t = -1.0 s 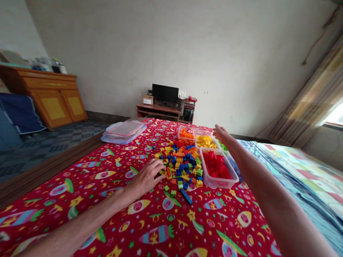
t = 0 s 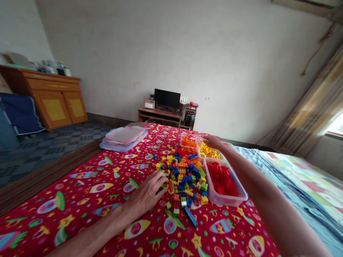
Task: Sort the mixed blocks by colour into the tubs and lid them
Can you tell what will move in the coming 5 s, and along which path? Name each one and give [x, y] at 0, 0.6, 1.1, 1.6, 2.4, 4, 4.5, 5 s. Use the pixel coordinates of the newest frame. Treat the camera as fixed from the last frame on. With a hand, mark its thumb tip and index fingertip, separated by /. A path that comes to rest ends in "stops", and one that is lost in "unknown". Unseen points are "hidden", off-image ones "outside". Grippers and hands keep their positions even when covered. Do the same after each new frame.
bunch of yellow blocks: hidden hidden hidden hidden hidden [169, 162] [183, 173] [180, 172]
left hand: [166, 188]/[168, 185] [166, 187]/[168, 185] [166, 187]/[166, 189] [165, 186]/[166, 189] [166, 188]/[165, 185] [169, 161]/[169, 161] [180, 170]/[185, 162] [163, 163]/[166, 162]

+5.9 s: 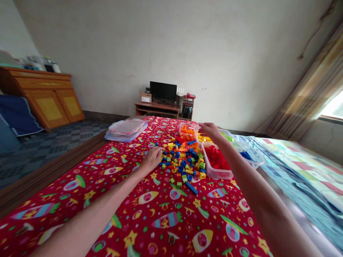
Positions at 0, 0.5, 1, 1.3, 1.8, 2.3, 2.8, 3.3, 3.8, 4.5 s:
bunch of blue blocks: hidden hidden hidden hidden hidden hidden [182, 160] [183, 160] [185, 156] [245, 154]
left hand: [162, 151]/[166, 152] [161, 149]/[165, 150] [162, 157]/[165, 157] [162, 163]/[163, 164] [158, 165]/[160, 166] [170, 155]/[171, 156] [160, 158]/[159, 158] [167, 155]/[168, 151] [180, 152]/[179, 145] [164, 153]/[167, 154]
right hand: [200, 124]/[198, 128] [185, 159]/[182, 161] [185, 162]/[179, 161] [176, 171]/[174, 171] [178, 160]/[174, 162] unknown

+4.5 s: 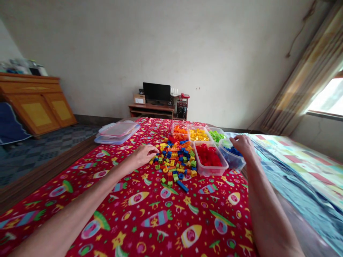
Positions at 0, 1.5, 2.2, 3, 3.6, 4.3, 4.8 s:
left hand: [155, 154]/[158, 154] [155, 157]/[157, 158] [163, 155]/[163, 155] [164, 152]/[162, 158] [171, 168]/[173, 169] [165, 171]/[167, 170] [158, 160]/[159, 162]
right hand: [231, 137]/[231, 141] [166, 163]/[162, 164] [164, 157]/[165, 158] [180, 144]/[179, 144] [212, 130]/[209, 136] [202, 132]/[201, 138] [183, 148]/[182, 152]

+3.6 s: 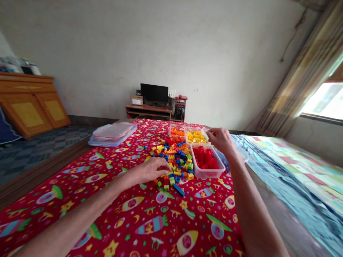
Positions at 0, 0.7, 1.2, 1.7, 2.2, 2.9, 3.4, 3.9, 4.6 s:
left hand: [168, 172]/[170, 172] [162, 174]/[164, 173] [154, 163]/[156, 165] [151, 159]/[153, 162] [149, 158]/[153, 162] [151, 158]/[154, 162] [154, 162]/[153, 163] stops
right hand: [209, 133]/[207, 138] [199, 135]/[198, 141] [180, 151]/[179, 155] [160, 176]/[158, 178] [161, 165]/[163, 168] [206, 148]/[207, 151] [193, 144]/[194, 147] [191, 145]/[191, 147] [184, 148]/[184, 153]

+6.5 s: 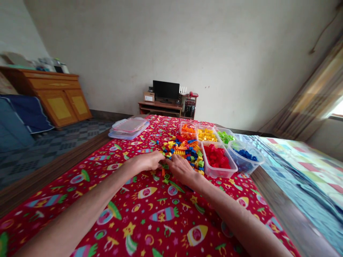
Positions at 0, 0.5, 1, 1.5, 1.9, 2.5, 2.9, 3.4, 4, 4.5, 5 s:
left hand: [158, 166]/[160, 169] [156, 161]/[159, 164] [161, 154]/[164, 155] [174, 153]/[179, 146] [171, 150]/[174, 148] [164, 148]/[166, 143] [163, 149]/[166, 145] [164, 151]/[167, 146] [161, 149]/[166, 148] [174, 146]/[177, 141] [182, 160]/[185, 155]
right hand: [173, 166]/[167, 163] [170, 161]/[169, 161] [169, 161]/[165, 161] [173, 143]/[170, 151] [178, 142]/[183, 146] [221, 131]/[224, 134] [223, 123]/[225, 126] [205, 126]/[205, 128] [183, 161]/[182, 164] [197, 144]/[193, 147] [201, 145]/[197, 148]

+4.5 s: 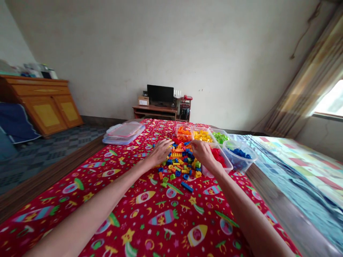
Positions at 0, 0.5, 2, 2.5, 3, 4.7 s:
bunch of orange blocks: [177, 153] [178, 157] [170, 150] [171, 151] [175, 148] [183, 133]
left hand: [171, 148]/[173, 144] [179, 162]/[182, 158] [173, 146]/[170, 143] [171, 148]/[171, 145] [170, 144]/[173, 142] [153, 148]/[158, 145]
right hand: [193, 146]/[190, 149] [197, 147]/[194, 150] [181, 151]/[178, 150] [169, 161]/[170, 155] [176, 155]/[176, 147] unknown

